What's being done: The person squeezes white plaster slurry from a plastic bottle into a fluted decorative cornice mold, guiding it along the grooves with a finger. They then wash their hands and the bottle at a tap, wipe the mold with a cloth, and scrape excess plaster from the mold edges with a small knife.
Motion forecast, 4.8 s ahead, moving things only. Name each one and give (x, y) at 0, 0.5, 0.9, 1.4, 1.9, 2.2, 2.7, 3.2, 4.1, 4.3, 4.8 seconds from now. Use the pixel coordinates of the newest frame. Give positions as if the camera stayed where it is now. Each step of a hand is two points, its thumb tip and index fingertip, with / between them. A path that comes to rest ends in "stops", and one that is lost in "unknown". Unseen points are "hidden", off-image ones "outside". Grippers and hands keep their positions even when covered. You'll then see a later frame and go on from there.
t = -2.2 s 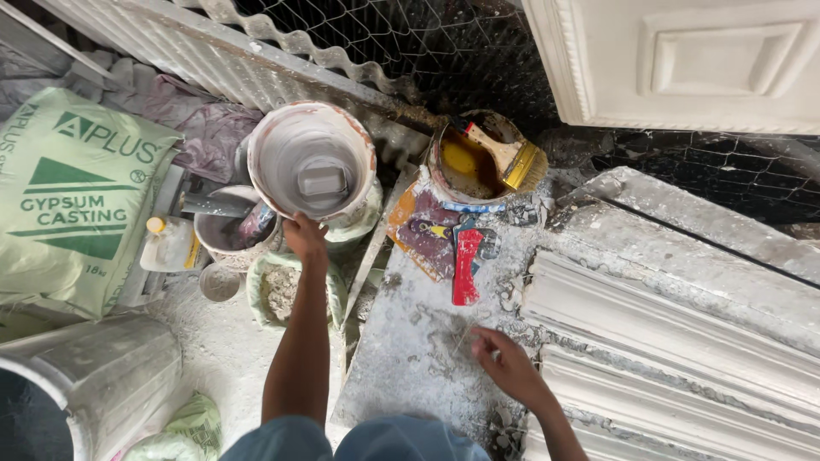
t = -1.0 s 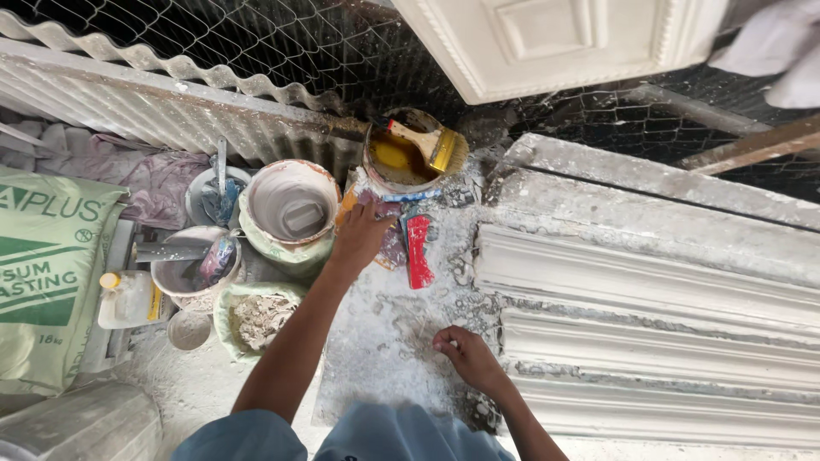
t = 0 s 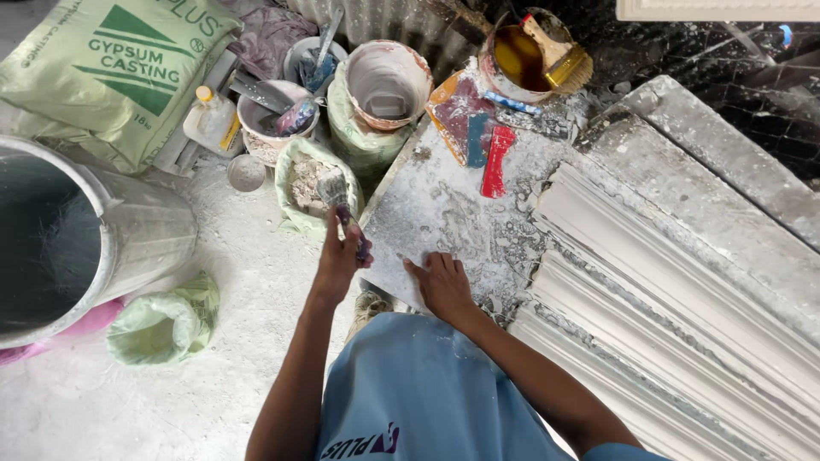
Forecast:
putty knife with purple handle: (351, 227) (408, 215) (396, 191) (406, 206) (405, 198) (400, 208) (428, 241) (401, 211) (499, 291) (515, 309) (591, 368)
left hand: (353, 228)/(333, 207) (404, 236)/(396, 219) (378, 203)/(362, 165) (404, 216)/(397, 194) (409, 215)/(386, 177) (399, 212)/(387, 189) (418, 248)/(397, 214) (397, 215)/(389, 177) (485, 273)/(489, 262) (496, 292)/(501, 284) (572, 370)/(573, 355)
right hand: (422, 283)/(407, 264) (408, 229)/(399, 241) (401, 211)/(409, 191) (422, 235)/(411, 209) (413, 201)/(413, 220) (402, 211)/(408, 235) (432, 247)/(435, 259) (410, 204)/(404, 223) (500, 311)/(513, 310) (516, 329)/(527, 318) (600, 386)/(592, 363)

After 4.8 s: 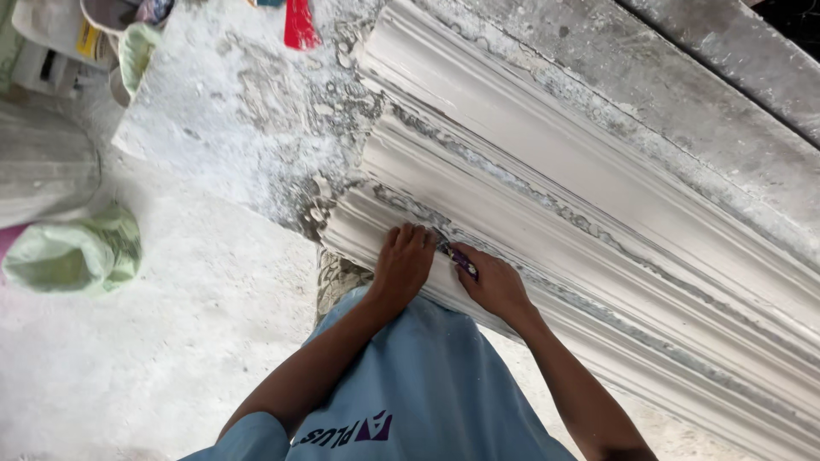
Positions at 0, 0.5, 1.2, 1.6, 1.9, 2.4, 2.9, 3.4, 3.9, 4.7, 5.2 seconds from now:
putty knife with purple handle: (448, 248) (491, 195) (486, 173) (480, 172) (474, 168) (417, 138) (363, 183) (308, 247) (327, 246) (335, 242) (340, 230)
left hand: (424, 251)/(427, 235) (462, 201)/(467, 183) (458, 183)/(456, 175) (448, 181)/(448, 168) (435, 170)/(435, 154) (397, 153)/(397, 133) (374, 191)/(366, 179) (305, 263)/(300, 250) (315, 266)/(314, 250) (323, 267)/(321, 255) (329, 252)/(326, 244)
right hand: (455, 267)/(452, 243) (502, 216)/(495, 193) (503, 187)/(488, 165) (489, 182)/(477, 161) (476, 178)/(465, 155) (436, 156)/(427, 134) (416, 235)/(404, 203) (382, 230)/(376, 216) (337, 207)/(354, 208) (363, 218)/(373, 217) (368, 210)/(377, 209)

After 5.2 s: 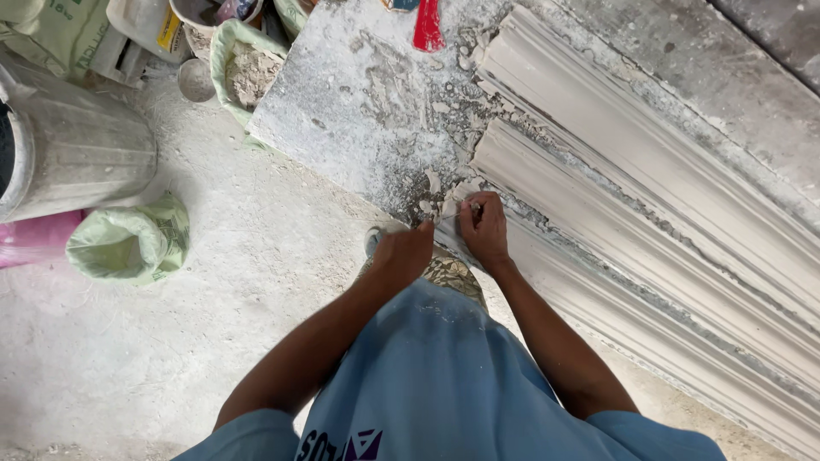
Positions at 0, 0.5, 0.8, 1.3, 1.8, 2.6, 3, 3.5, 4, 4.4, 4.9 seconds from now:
putty knife with purple handle: (433, 222) (433, 223) (438, 219) (430, 218) (441, 213) (444, 200) (393, 205) (446, 178) (456, 178) (465, 176) (474, 157)
left hand: (422, 242)/(419, 234) (419, 245)/(417, 238) (427, 245)/(426, 237) (417, 235)/(416, 223) (429, 236)/(429, 227) (430, 208)/(430, 203) (442, 204)/(441, 201) (438, 192)/(439, 175) (444, 196)/(443, 184) (456, 205)/(452, 187) (467, 178)/(463, 172)
right hand: (464, 204)/(473, 203) (459, 213)/(464, 206) (460, 212)/(467, 214) (466, 212)/(472, 214) (469, 220)/(478, 227) (471, 220)/(476, 223) (472, 214)/(474, 216) (457, 148)/(462, 146) (480, 138)/(471, 149) (503, 152)/(509, 157) (510, 147)/(514, 136)

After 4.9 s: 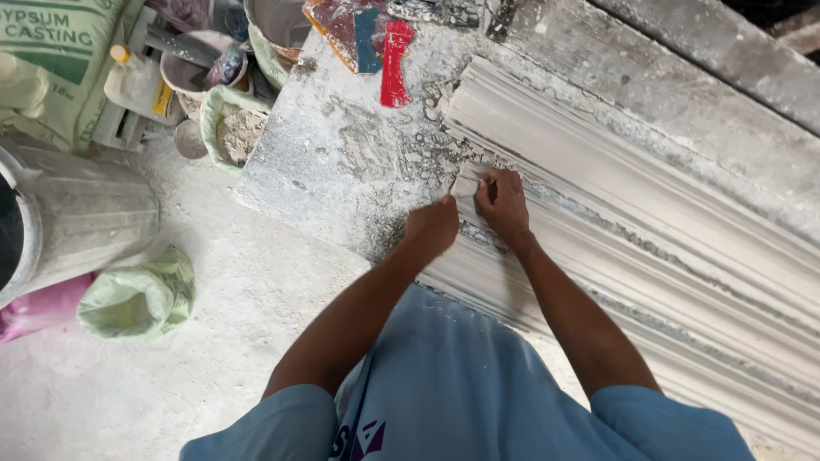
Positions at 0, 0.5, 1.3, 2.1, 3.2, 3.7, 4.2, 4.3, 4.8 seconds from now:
putty knife with purple handle: (450, 196) (448, 205) (452, 196) (449, 186) (430, 225) (459, 178) (473, 197) (476, 201) (491, 221)
left hand: (445, 216)/(441, 211) (443, 227)/(440, 219) (440, 217)/(438, 209) (439, 196)/(436, 194) (452, 206)/(450, 198) (446, 192)/(445, 187) (452, 189)/(444, 186) (441, 179)/(434, 183) (488, 214)/(493, 209)
right hand: (482, 184)/(485, 174) (481, 191)/(477, 181) (473, 181)/(476, 179) (469, 184)/(479, 186) (474, 200)/(475, 203) (477, 199)/(478, 202) (475, 198)/(476, 201) (476, 196)/(477, 200) (526, 260)/(532, 225)

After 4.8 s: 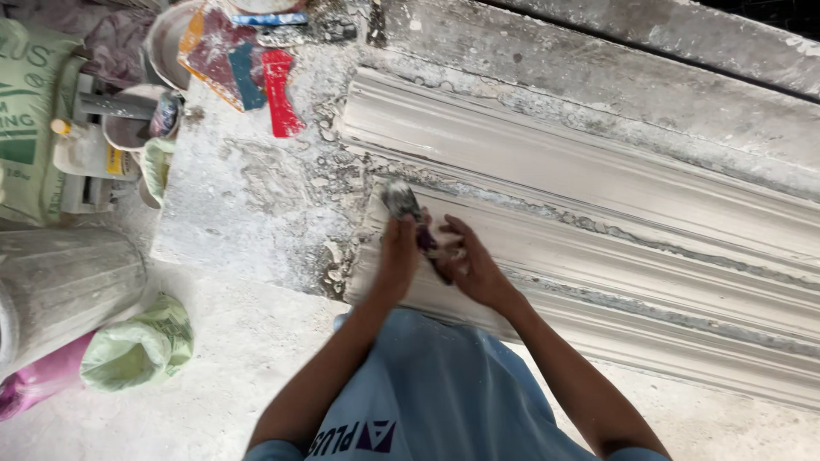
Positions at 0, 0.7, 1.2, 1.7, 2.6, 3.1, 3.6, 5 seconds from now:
putty knife with purple handle: (415, 222) (468, 230) (475, 214) (438, 205) (439, 201) (399, 194) (428, 223) (494, 216)
left hand: (408, 216)/(417, 208) (450, 235)/(424, 217) (452, 226)/(451, 208) (424, 225)/(419, 203) (409, 216)/(403, 198) (383, 212)/(375, 185) (426, 235)/(422, 223) (473, 209)/(479, 203)
right hand: (448, 257)/(447, 221) (479, 246)/(472, 223) (490, 225)/(477, 206) (459, 218)/(447, 199) (441, 211)/(428, 193) (412, 209)/(408, 188) (481, 297)/(481, 261) (573, 299)/(597, 282)

